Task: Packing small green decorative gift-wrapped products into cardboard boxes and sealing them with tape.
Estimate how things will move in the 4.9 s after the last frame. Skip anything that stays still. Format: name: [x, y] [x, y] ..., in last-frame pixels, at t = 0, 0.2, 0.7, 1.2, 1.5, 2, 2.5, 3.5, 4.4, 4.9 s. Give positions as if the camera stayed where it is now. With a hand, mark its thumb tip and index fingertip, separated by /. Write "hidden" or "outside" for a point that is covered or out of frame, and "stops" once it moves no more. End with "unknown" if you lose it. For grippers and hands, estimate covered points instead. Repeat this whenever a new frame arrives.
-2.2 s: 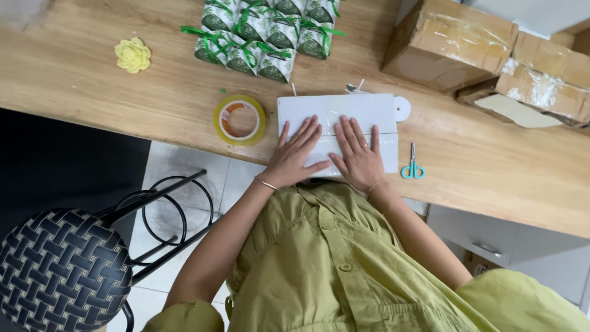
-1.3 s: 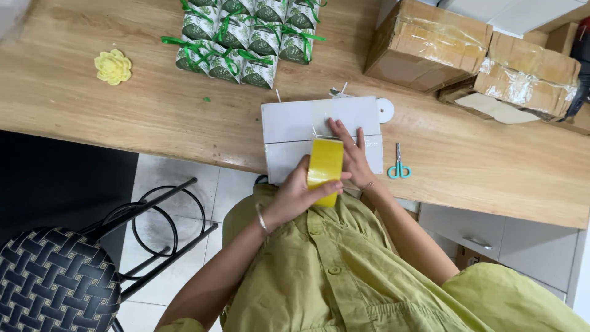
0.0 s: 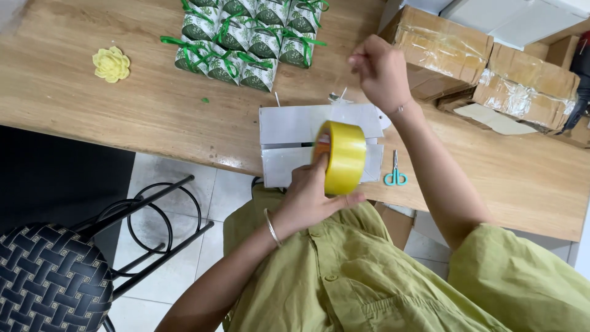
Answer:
yellowish packing tape roll: [340, 158] [323, 149] [324, 147] [321, 157] [321, 153] [313, 154] [319, 189] [306, 197] [299, 196] [300, 198]
small teal-handled scissors: [395, 172] [395, 172] [395, 172] [395, 172] [395, 172] [395, 172] [395, 172] [395, 172] [389, 169] [388, 182]
white cardboard box: [319, 145] [319, 145] [319, 145] [319, 145] [308, 141] [306, 144] [304, 140] [300, 134] [306, 127] [306, 127]
left hand: [357, 183]/[346, 159] [336, 147]/[335, 142] [322, 127]/[333, 133] [320, 135]/[330, 142] [320, 128]/[330, 134] [318, 145]/[324, 144] [336, 179]/[329, 181] [305, 176]/[301, 195] [295, 168]/[302, 177] [297, 168]/[303, 180]
right hand: [351, 62]/[354, 65] [322, 53]/[327, 55] [305, 97]/[311, 96] [324, 98]/[320, 89] [327, 164]/[330, 121] [324, 154]/[326, 114] [315, 138]/[318, 107] [316, 138]/[311, 105] [379, 167]/[386, 168] [385, 185]/[388, 188]

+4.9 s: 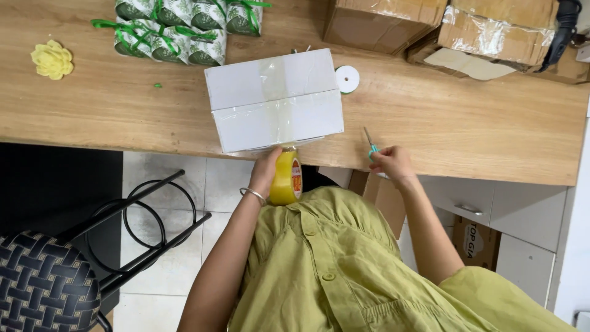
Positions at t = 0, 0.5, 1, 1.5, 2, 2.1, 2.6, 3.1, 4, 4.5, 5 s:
yellowish packing tape roll: [286, 178] [291, 174] [295, 173] [295, 175] [294, 174] [294, 173] [294, 172] [296, 175] [293, 174] [294, 174] [203, 176]
small teal-handled scissors: [372, 148] [319, 162] [335, 155] [346, 157] [306, 162] [301, 162] [300, 160] [293, 162] [308, 161] [293, 157] [387, 130]
left hand: [278, 147]/[286, 159] [283, 145]/[288, 169] [286, 143]/[285, 173] [287, 144]/[288, 173] [283, 144]/[289, 173] [282, 144]/[288, 173] [281, 142]/[289, 168] [287, 144]/[291, 166] [280, 145]/[286, 174] [281, 145]/[288, 170] [211, 171]/[207, 174]
right hand: [372, 153]/[376, 154] [327, 162]/[330, 159] [348, 152]/[350, 148] [354, 160]/[364, 158] [311, 155]/[339, 157] [308, 155]/[336, 156] [310, 158]/[332, 156] [303, 161]/[326, 159] [314, 163]/[337, 161] [301, 159]/[321, 158] [389, 133]/[396, 131]

